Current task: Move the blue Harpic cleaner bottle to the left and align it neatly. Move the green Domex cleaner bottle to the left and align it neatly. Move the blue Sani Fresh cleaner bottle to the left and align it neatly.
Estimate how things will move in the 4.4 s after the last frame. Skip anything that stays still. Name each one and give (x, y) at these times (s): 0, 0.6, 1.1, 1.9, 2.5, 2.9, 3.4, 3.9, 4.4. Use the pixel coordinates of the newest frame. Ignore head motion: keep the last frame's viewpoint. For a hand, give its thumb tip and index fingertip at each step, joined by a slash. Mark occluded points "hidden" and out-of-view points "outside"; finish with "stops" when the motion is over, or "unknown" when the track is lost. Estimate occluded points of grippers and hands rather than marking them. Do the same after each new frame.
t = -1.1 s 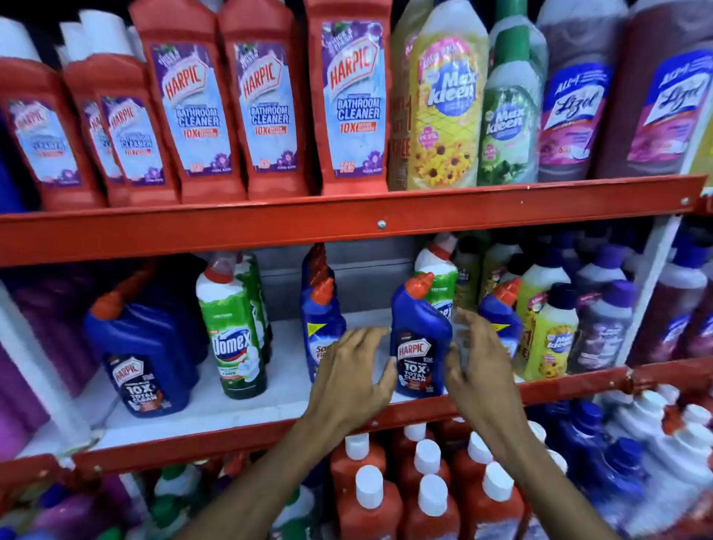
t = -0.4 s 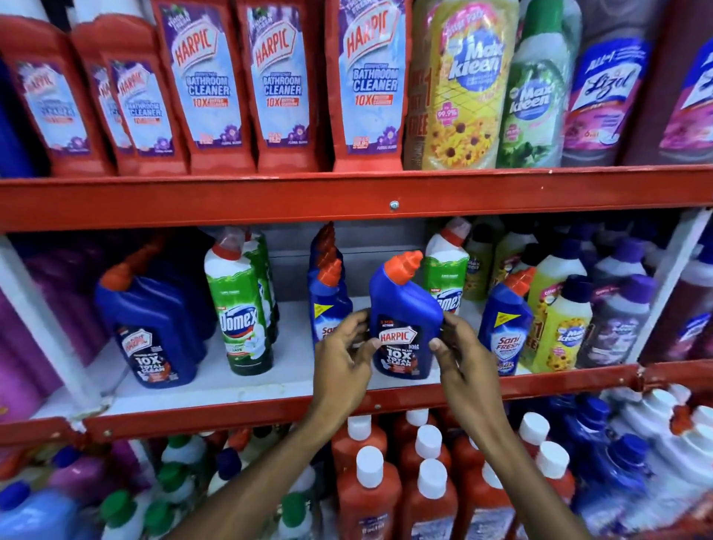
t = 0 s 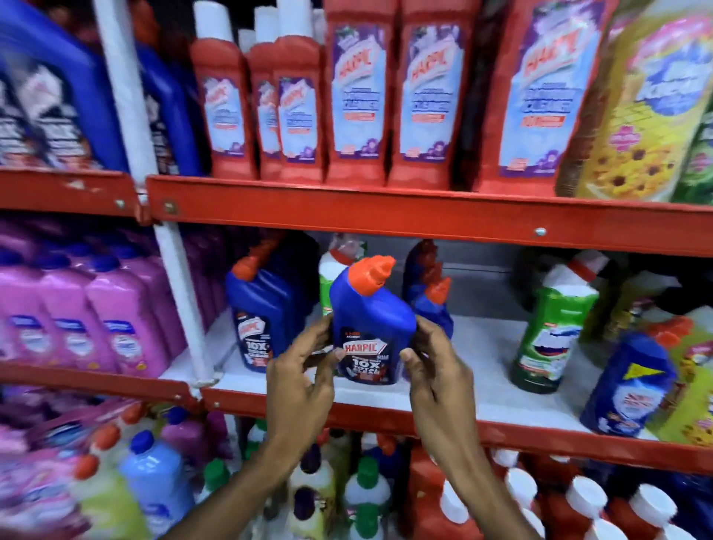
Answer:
blue Harpic cleaner bottle: (370, 326) (247, 339) stops
green Domex cleaner bottle: (555, 327) (555, 327) (555, 327) (555, 327) (542, 334) (461, 327) (338, 323) stops
left hand: (340, 347)/(339, 311) (222, 357)/(224, 322) (236, 359)/(219, 320) (522, 372)/(514, 328) (528, 365)/(529, 329) (446, 361)/(443, 318) (328, 350)/(320, 311) (341, 352)/(308, 303) (526, 418)/(516, 350)
right hand: (407, 350)/(403, 316) (273, 352)/(277, 331) (312, 367)/(313, 327) (573, 398)/(592, 343) (559, 377)/(569, 350) (487, 366)/(491, 339) (354, 350)/(360, 331) (402, 369)/(409, 333) (595, 413)/(616, 360)

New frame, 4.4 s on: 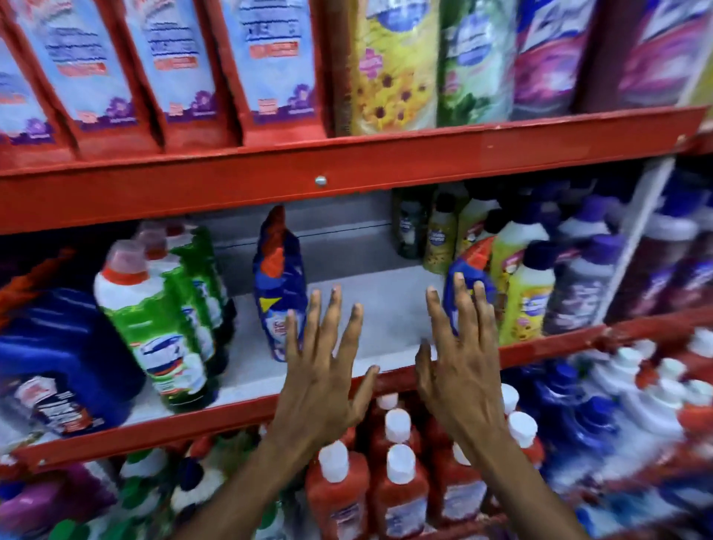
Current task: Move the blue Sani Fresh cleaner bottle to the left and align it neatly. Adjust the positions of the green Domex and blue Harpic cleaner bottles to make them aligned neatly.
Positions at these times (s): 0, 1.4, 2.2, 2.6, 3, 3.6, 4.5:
blue Harpic cleaner bottle: (47, 387) (47, 387) (47, 387) (47, 387) (47, 387) (47, 387) (54, 374)
blue Sani Fresh cleaner bottle: (468, 287) (283, 337) stops
left hand: (374, 366)/(353, 305) (270, 359)/(266, 334) (258, 337)/(270, 323) (215, 361)/(225, 334) (116, 383)/(137, 352) (124, 346)/(178, 336) (12, 388)/(23, 364)
right hand: (431, 343)/(439, 289) (308, 353)/(304, 333) (309, 332)/(297, 323) (329, 342)/(323, 316) (193, 356)/(217, 332) (210, 336)/(189, 341) (71, 373)/(117, 354)

